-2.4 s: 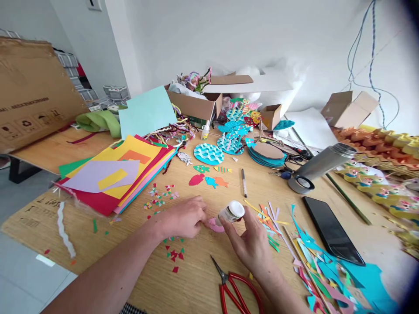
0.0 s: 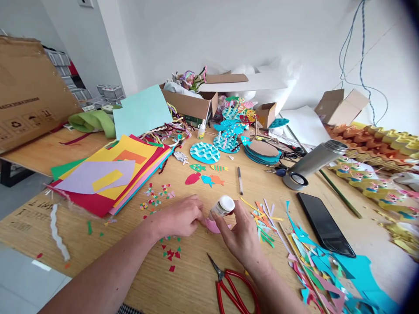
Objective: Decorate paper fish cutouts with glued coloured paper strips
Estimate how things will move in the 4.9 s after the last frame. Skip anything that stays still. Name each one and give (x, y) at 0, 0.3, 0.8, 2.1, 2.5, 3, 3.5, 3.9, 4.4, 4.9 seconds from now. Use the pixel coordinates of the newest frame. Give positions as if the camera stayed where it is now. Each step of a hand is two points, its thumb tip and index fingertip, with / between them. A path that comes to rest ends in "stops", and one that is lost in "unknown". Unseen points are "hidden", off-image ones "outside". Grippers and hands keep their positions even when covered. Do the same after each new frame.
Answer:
white glue bottle: (222, 208) (224, 208) (224, 211) (225, 214) (224, 213) (232, 212) (229, 211) (234, 209) (240, 209) (231, 210)
right hand: (220, 214)/(225, 217) (220, 215)/(226, 220) (217, 218)/(226, 223) (218, 221)/(225, 222) (220, 220)/(226, 220) (223, 219)/(230, 221) (225, 217)/(232, 219) (226, 216)/(234, 218) (232, 214)/(239, 214) (224, 215)/(232, 218)

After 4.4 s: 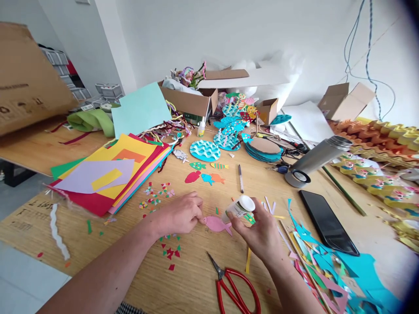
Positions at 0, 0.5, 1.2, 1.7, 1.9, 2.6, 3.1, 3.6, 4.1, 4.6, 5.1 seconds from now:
white glue bottle: (240, 208) (231, 208) (234, 209) (230, 207) (233, 207) (232, 206) (237, 207) (234, 208) stops
left hand: (197, 217)/(206, 225) (198, 218)/(213, 229) (200, 221)/(213, 230) (199, 220)/(209, 230) (199, 221)/(210, 230) (198, 220)/(207, 231) (198, 221)/(211, 229) stops
right hand: (232, 213)/(239, 212) (223, 214)/(232, 216) (224, 212)/(234, 215) (223, 212)/(232, 214) (223, 211)/(233, 214) (224, 211)/(233, 213) (228, 211)/(238, 216) (228, 213)/(237, 217) stops

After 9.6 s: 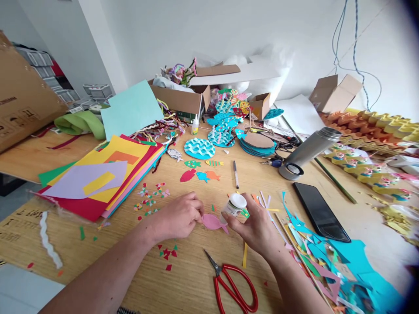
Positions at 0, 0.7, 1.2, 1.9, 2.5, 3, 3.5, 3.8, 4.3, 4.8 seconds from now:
white glue bottle: (234, 205) (231, 209) (235, 207) (224, 208) (220, 209) (220, 208) (236, 202) (236, 202) (230, 204) (229, 204)
right hand: (228, 212)/(234, 213) (228, 215)/(234, 215) (227, 212)/(233, 212) (218, 213)/(226, 213) (214, 216)/(220, 213) (215, 214)/(223, 213) (228, 207)/(236, 208) (228, 208)/(235, 209) (223, 210)/(230, 211) (221, 211)/(229, 211)

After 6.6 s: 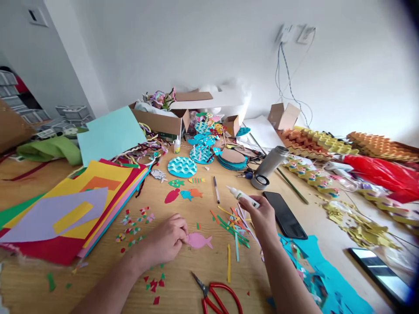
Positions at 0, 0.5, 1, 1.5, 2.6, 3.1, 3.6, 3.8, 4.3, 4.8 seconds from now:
white glue bottle: (245, 199) (232, 189) stops
yellow paper strip: (229, 263) (229, 263) (229, 263) (231, 279) (194, 233) (192, 239) (204, 223) (208, 222) (205, 223) (204, 222)
left hand: (177, 238)/(191, 248) (178, 239)/(188, 250) (177, 243)/(187, 255) (176, 235)/(188, 244) (195, 232)/(193, 238) (190, 235)/(190, 241) (190, 232)/(188, 232) (189, 238)/(188, 237) (188, 237)/(187, 236) (189, 237)/(191, 233)
right hand: (241, 196)/(247, 199) (231, 190)/(234, 193) (242, 226)/(239, 221) (229, 246)/(231, 253) (206, 215)/(205, 215) (201, 234)/(197, 243) (210, 220)/(211, 227) (213, 222)/(216, 227) (210, 221)/(214, 228) (210, 220)/(213, 227)

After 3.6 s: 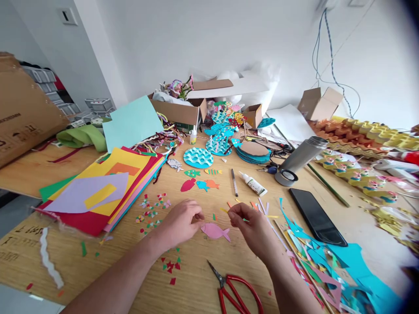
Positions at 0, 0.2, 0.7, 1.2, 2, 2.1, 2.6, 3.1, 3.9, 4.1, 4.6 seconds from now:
pink paper fish: (213, 231) (213, 231) (214, 230) (215, 230) (214, 231) (213, 229) (208, 212) stops
yellow paper strip: (226, 211) (229, 211) (228, 210) (226, 209) (226, 209) (227, 208) (223, 207) (206, 215) (202, 217) stops
left hand: (206, 222)/(204, 222) (205, 227)/(204, 227) (204, 226)/(203, 226) (205, 226)/(207, 223) (201, 227)/(217, 210) (202, 228)/(215, 212) (209, 222)/(210, 208) (210, 217)/(210, 208) (210, 217)/(208, 203) stops
right hand: (229, 212)/(230, 219) (232, 214)/(234, 220) (229, 212)/(233, 220) (229, 211)/(232, 219) (229, 210)/(231, 219) (229, 210)/(231, 218) (225, 211)/(225, 216) (209, 218)/(209, 224) (207, 219)/(208, 228) stops

